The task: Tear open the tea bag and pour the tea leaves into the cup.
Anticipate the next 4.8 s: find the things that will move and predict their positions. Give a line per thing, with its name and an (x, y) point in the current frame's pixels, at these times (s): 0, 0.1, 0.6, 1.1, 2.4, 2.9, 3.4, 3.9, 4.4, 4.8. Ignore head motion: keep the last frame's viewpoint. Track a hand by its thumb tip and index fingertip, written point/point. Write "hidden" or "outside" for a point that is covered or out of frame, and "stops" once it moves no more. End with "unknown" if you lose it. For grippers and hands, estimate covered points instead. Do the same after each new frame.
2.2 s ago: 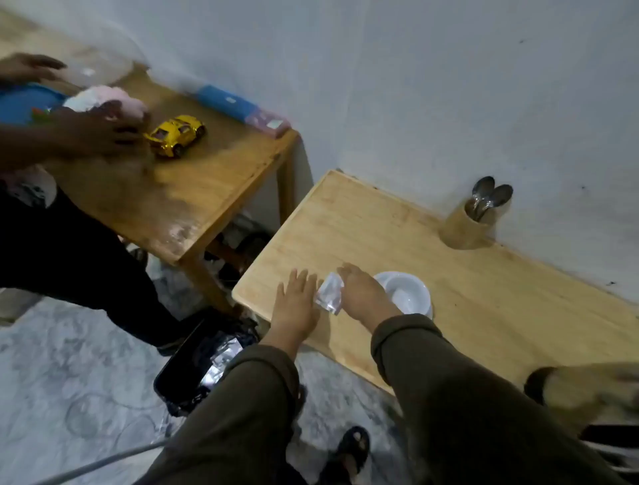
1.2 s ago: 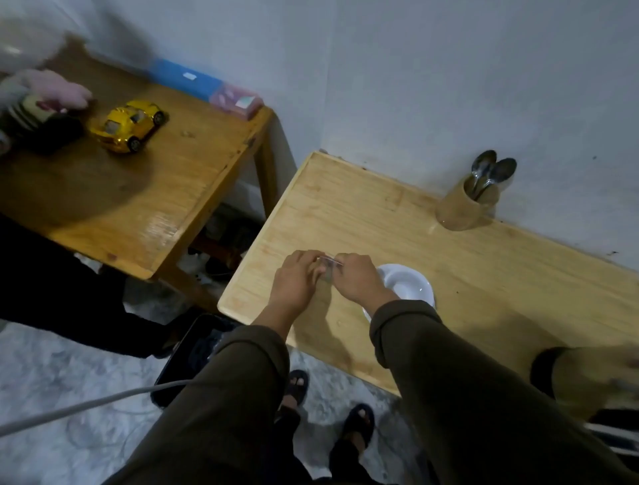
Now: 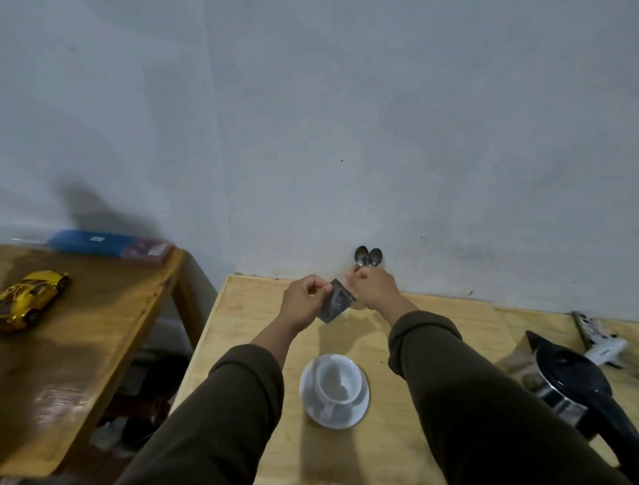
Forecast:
silver foil tea sachet: (335, 301) (339, 301) (343, 301) (348, 314) (328, 337) (331, 374) (335, 372) (339, 366) stops
left hand: (328, 286)/(329, 290) (331, 287)/(333, 291) (339, 292)/(340, 301) (344, 293)/(346, 298) (321, 318)/(326, 322) (318, 358)/(326, 365) (317, 363)/(321, 368) (327, 340)/(329, 362) (325, 342)/(325, 363) (325, 365)/(322, 364)
right hand: (347, 272)/(350, 288) (352, 273)/(353, 293) (353, 299)/(352, 284) (353, 295)/(356, 293) (349, 338)/(349, 338) (358, 382)/(352, 380) (348, 393)/(349, 387) (351, 370)/(360, 378) (349, 366)/(357, 374) (349, 365)/(358, 373)

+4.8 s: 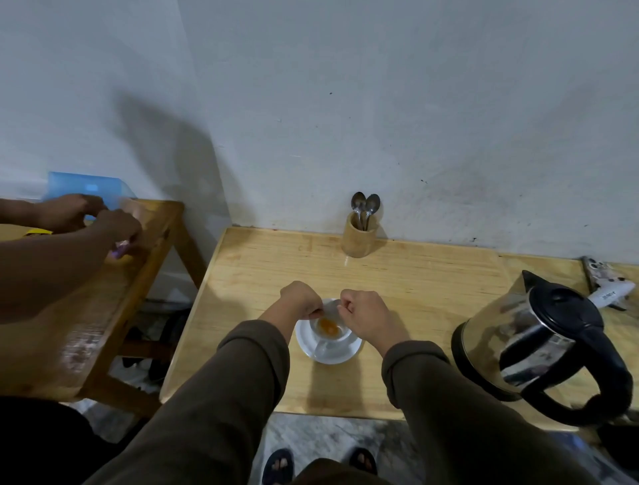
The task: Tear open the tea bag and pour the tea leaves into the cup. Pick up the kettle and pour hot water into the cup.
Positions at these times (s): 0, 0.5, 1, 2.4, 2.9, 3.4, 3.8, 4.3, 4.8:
silver foil tea sachet: (330, 308) (316, 286) (274, 324) (272, 339) stops
steel electric kettle with black handle: (534, 343) (534, 343) (534, 343) (534, 343) (526, 340) (491, 323) (432, 339) (416, 346) (414, 348)
left hand: (318, 308)/(314, 306) (303, 290)/(306, 291) (257, 324)/(264, 332) (345, 366)/(323, 352) unknown
right hand: (341, 307)/(348, 313) (334, 278)/(342, 257) (287, 328)/(286, 328) (528, 357)/(527, 333) (592, 380)/(594, 371) (567, 349)/(563, 337) (489, 328)/(482, 317) (447, 316)/(439, 303) (437, 315)/(433, 296)

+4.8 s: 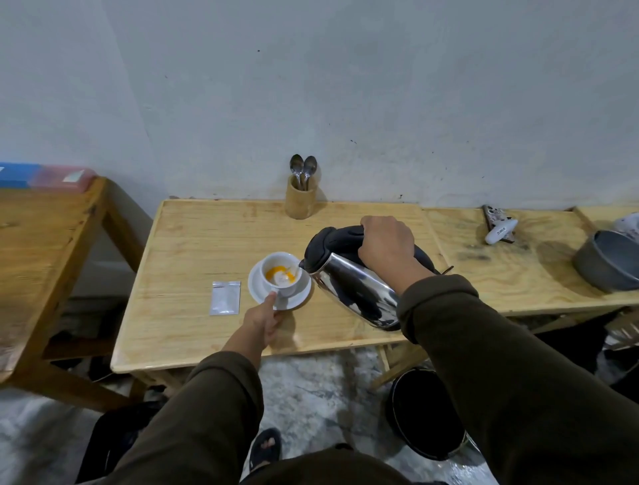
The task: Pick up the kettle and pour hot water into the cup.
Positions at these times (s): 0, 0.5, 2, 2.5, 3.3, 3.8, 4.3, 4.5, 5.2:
steel electric kettle with black handle: (354, 277) (354, 276) (354, 275) (361, 276) (444, 260) (446, 259) (445, 263) (445, 264) (451, 260)
left hand: (276, 291)/(278, 308) (276, 291)/(277, 306) (277, 290)/(277, 306) (273, 286)/(277, 309) (311, 310)/(286, 304) (312, 311)/(290, 305) (318, 309)/(286, 303) (313, 310)/(286, 303) (274, 301)/(263, 301)
right hand: (369, 239)/(365, 226) (368, 237)/(364, 226) (368, 232)/(364, 222) (390, 244)/(386, 238) (485, 272)/(485, 262) (489, 274)/(489, 266) (483, 284)/(488, 278) (482, 283)/(496, 282) (363, 264)/(358, 264)

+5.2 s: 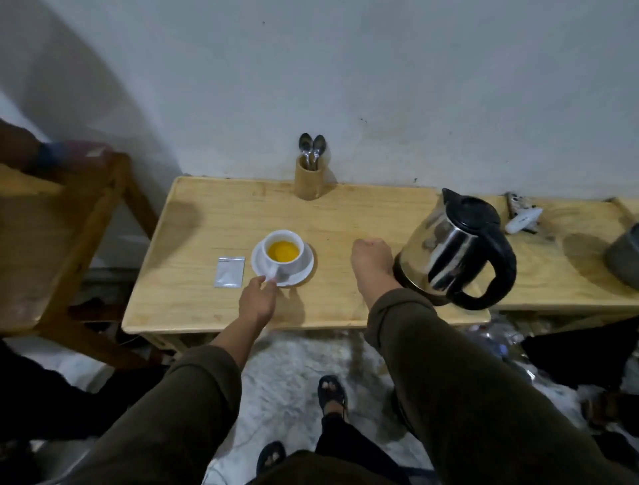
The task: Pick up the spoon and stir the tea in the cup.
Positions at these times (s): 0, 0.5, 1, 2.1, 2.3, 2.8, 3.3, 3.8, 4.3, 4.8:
metal spoon: (306, 152) (306, 152) (309, 152) (314, 150) (299, 213) (290, 247) (290, 235) (286, 239) stops
right hand: (362, 244)/(359, 245) (313, 164)/(316, 172) (310, 148)/(315, 162) (316, 162)/(313, 164) (306, 217)/(303, 217) (289, 250)/(287, 249) (294, 222)/(292, 230) (281, 223)/(289, 234) (280, 223)/(283, 233) (281, 225)/(281, 233)

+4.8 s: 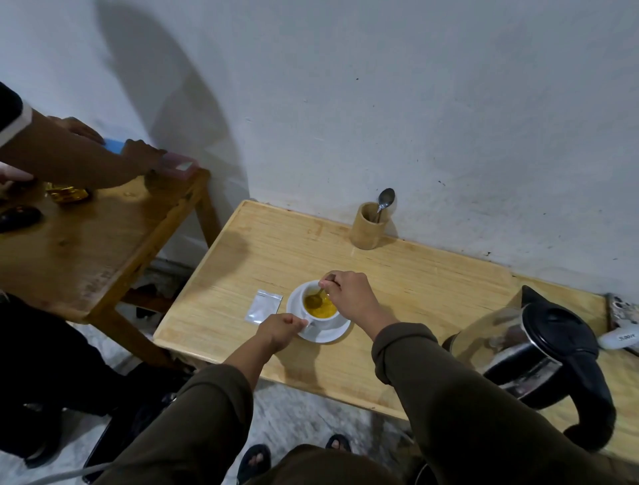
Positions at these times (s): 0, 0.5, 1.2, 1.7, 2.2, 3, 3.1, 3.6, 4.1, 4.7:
metal spoon: (321, 290) (323, 291) (325, 294) (324, 294) (322, 294) (326, 284) (323, 289) (334, 308) (338, 341) (374, 338)
right hand: (323, 279)/(321, 286) (325, 279)/(320, 285) (324, 278)/(327, 288) (325, 279)/(324, 289) (324, 278)/(324, 289) (327, 272)/(323, 279) (323, 275)/(320, 282) (333, 302)/(332, 307) (343, 363)/(344, 356) (370, 356)/(372, 352)

